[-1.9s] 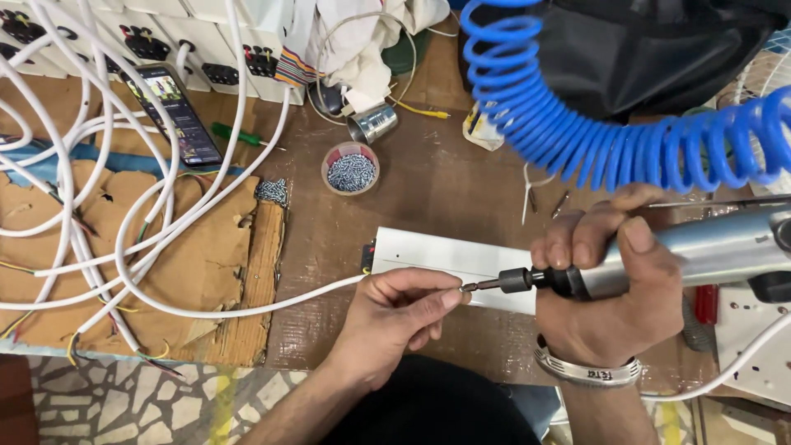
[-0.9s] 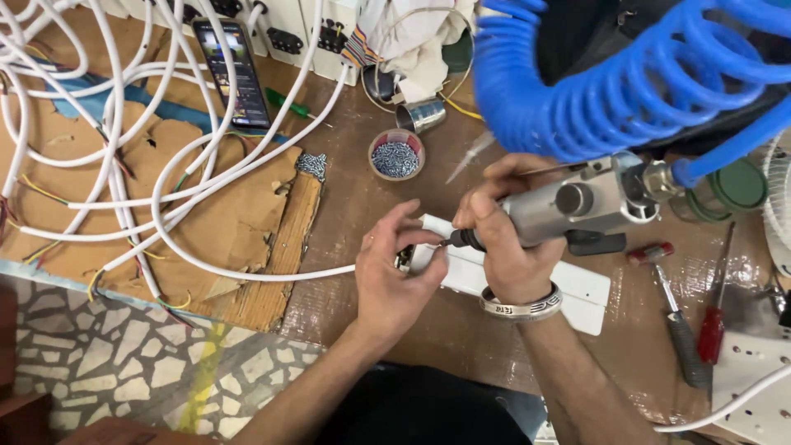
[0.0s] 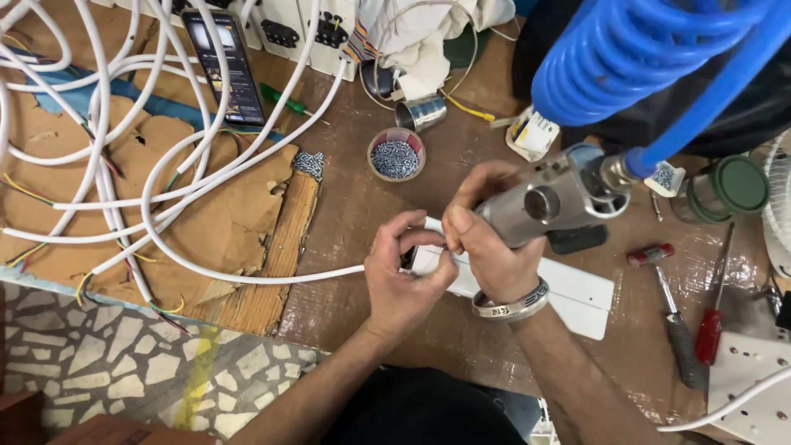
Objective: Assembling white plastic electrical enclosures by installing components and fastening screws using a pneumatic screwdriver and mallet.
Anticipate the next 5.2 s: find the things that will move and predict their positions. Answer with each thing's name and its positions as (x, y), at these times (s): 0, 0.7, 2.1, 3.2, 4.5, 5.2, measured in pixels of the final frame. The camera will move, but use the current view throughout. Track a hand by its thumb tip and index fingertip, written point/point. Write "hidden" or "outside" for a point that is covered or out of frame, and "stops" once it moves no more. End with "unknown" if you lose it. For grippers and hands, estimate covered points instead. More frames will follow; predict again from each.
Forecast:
white electrical enclosure with cable: (509, 277) (509, 276) (563, 291) (519, 279) (514, 284) (513, 283)
left hand: (447, 254)/(417, 214) (447, 257)/(417, 219) (550, 245)/(535, 196) (456, 271)/(456, 237) (453, 261)/(448, 244) (452, 260)/(448, 245)
right hand: (453, 211)/(470, 184) (464, 218)/(480, 185) (468, 226)/(478, 188) (458, 214)/(480, 181) stops

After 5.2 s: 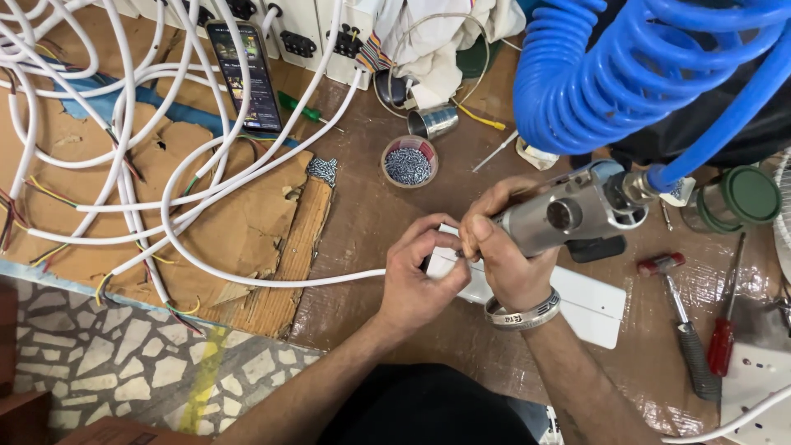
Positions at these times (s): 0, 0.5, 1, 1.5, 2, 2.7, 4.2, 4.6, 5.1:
silver pneumatic screwdriver with blue hose: (559, 215) (558, 214) (551, 220) (553, 222) (568, 209) (652, 330) (790, 399) outside outside
white electrical enclosure with cable: (526, 287) (527, 287) (525, 284) (526, 284) (531, 293) hidden (560, 292) stops
left hand: (466, 263)/(461, 248) (467, 264)/(462, 246) (466, 263)/(458, 246) (466, 265)/(460, 249) (470, 263)/(466, 246) (668, 356)/(644, 297) (482, 136)/(473, 137) (409, 168)/(414, 173) (558, 282)/(559, 271)
right hand: (477, 221)/(499, 194) (473, 221)/(496, 186) (467, 224)/(488, 196) (468, 225)/(494, 203) (491, 214)/(508, 184) (556, 352)/(581, 322) (685, 376)/(701, 357) (778, 422)/(785, 405) outside

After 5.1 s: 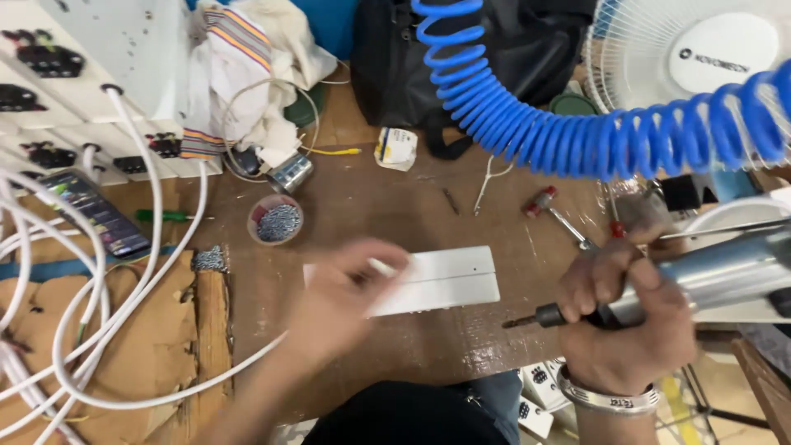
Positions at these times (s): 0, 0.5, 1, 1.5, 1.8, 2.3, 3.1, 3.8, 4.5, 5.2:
silver pneumatic screwdriver with blue hose: (692, 279) (681, 261) (646, 261) (640, 252) (620, 251) (553, 216) (541, 226) (541, 220) (547, 225) (545, 226)
white electrical enclosure with cable: (405, 283) (405, 283) (405, 283) (405, 283) (405, 283) (386, 282) stops
small metal screw: hidden (481, 306) (481, 315) (483, 305) (479, 308) (469, 267) hidden hidden hidden hidden
left hand: (402, 276)/(402, 266) (477, 317)/(475, 310) (494, 327)/(491, 312) (481, 317)/(479, 307) (478, 318)/(477, 304) (470, 279)/(462, 270) (484, 315)/(467, 269) (471, 278)/(469, 268) (487, 313)/(466, 260) (475, 306)/(465, 256)
right hand: (647, 273)/(640, 236) (648, 246)/(636, 226) (599, 259)/(597, 242) (596, 254)/(592, 234) (559, 259)/(570, 239) (493, 232)/(510, 204) (482, 242)/(503, 210) stops

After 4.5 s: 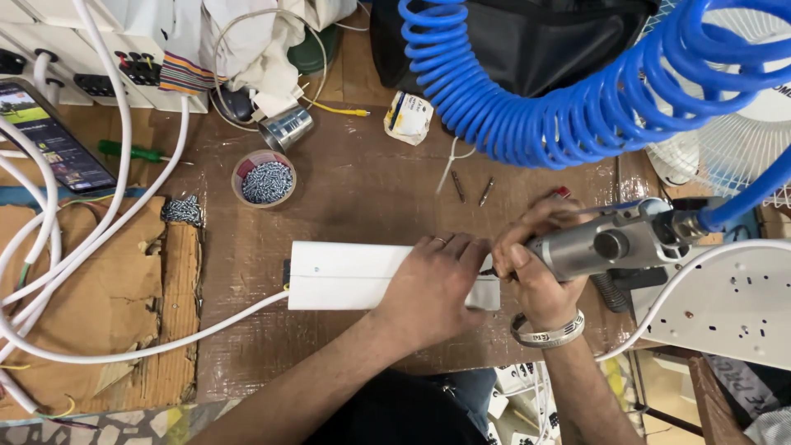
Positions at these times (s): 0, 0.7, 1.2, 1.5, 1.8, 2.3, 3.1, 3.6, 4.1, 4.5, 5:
silver pneumatic screwdriver with blue hose: (590, 247) (587, 247) (587, 249) (585, 251) (588, 254) (580, 253) (530, 254) (516, 267) stops
white electrical enclosure with cable: (393, 276) (393, 276) (395, 276) (395, 275) (395, 275) (397, 274) (401, 314) (406, 323) (408, 304) (403, 296) (387, 300)
left hand: (488, 320)/(475, 261) (476, 310)/(475, 256) (477, 310)/(480, 249) (477, 309)/(479, 254) (478, 309)/(479, 249) (484, 315)/(481, 253) (318, 370)/(334, 300) (277, 322)/(283, 311) (339, 353)/(310, 261) (358, 338)/(299, 252) (281, 284)/(302, 274)
right hand: (509, 251)/(533, 218) (507, 249)/(534, 217) (509, 251)/(535, 230) (505, 250)/(523, 228) (508, 252)/(540, 231) (506, 250)/(536, 224) (513, 275)/(551, 262) (505, 284)/(462, 294) (473, 341)/(478, 265) (541, 278)/(494, 257) (540, 247)/(546, 232)

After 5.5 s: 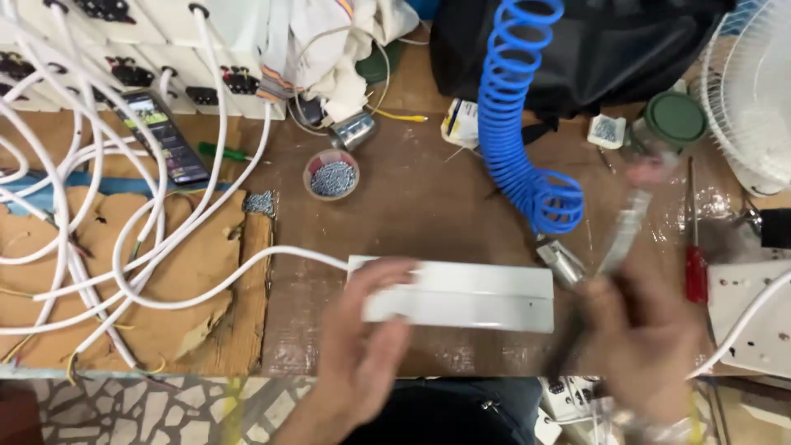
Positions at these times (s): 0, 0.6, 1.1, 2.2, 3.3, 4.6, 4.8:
white electrical enclosure with cable: (450, 295) (449, 287) (444, 288) (443, 288) (457, 292) (421, 290) (425, 290)
red-headed mallet: (622, 241) (241, 370) (257, 348) (568, 397) (430, 372) (587, 366) (608, 356)
left hand: (386, 306)/(388, 273) (267, 372)/(290, 415) (281, 346)/(298, 394) (498, 334)/(506, 247) (379, 322)/(374, 256) (499, 326)/(492, 251) (518, 327)/(511, 254)
right hand: (584, 282)/(590, 258) (341, 325)/(361, 248) (339, 323)/(361, 252) (531, 391)/(525, 379) (449, 376)/(454, 356) (566, 371)/(551, 391) (620, 335)/(589, 367)

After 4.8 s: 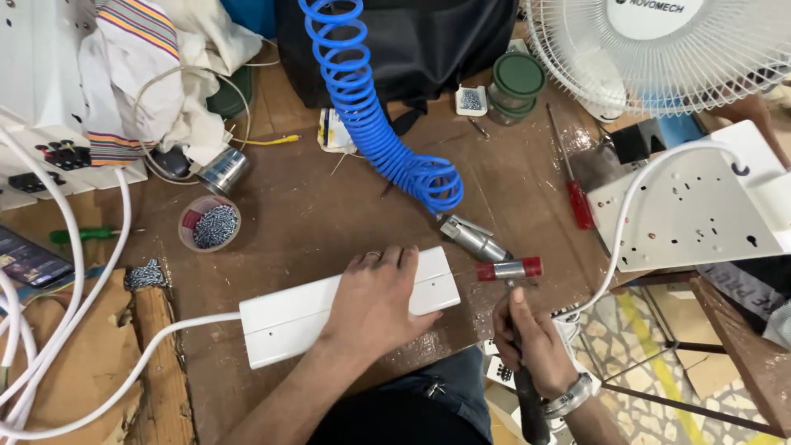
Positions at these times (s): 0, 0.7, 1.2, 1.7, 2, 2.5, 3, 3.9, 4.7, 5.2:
silver pneumatic screwdriver with blue hose: (476, 241) (476, 241) (468, 232) (524, 242) (554, 264) (403, 290) (375, 321) (380, 311) (325, 323) (263, 323)
red-headed mallet: (517, 315) (496, 314) (536, 248) stops
small metal screw: hidden hidden hidden hidden hidden (292, 375) (277, 391) (278, 384) (257, 396) (222, 356)
left hand: (434, 316)/(407, 250) (429, 313)/(407, 249) (439, 314)/(413, 251) (225, 236)/(227, 226) (204, 231)/(211, 229) (274, 390)/(286, 369) (262, 407)/(273, 383) (265, 402)/(275, 380) (258, 411)/(244, 374) (240, 356)/(169, 332)
right hand: (526, 289)/(510, 327) (496, 286)/(496, 331) (480, 262)/(487, 215) (530, 242)/(497, 236) (560, 276)/(530, 248) (369, 291)/(356, 250) (335, 326)/(331, 270) (337, 322)/(336, 271) (283, 338)/(283, 285) (196, 346)/(207, 290)

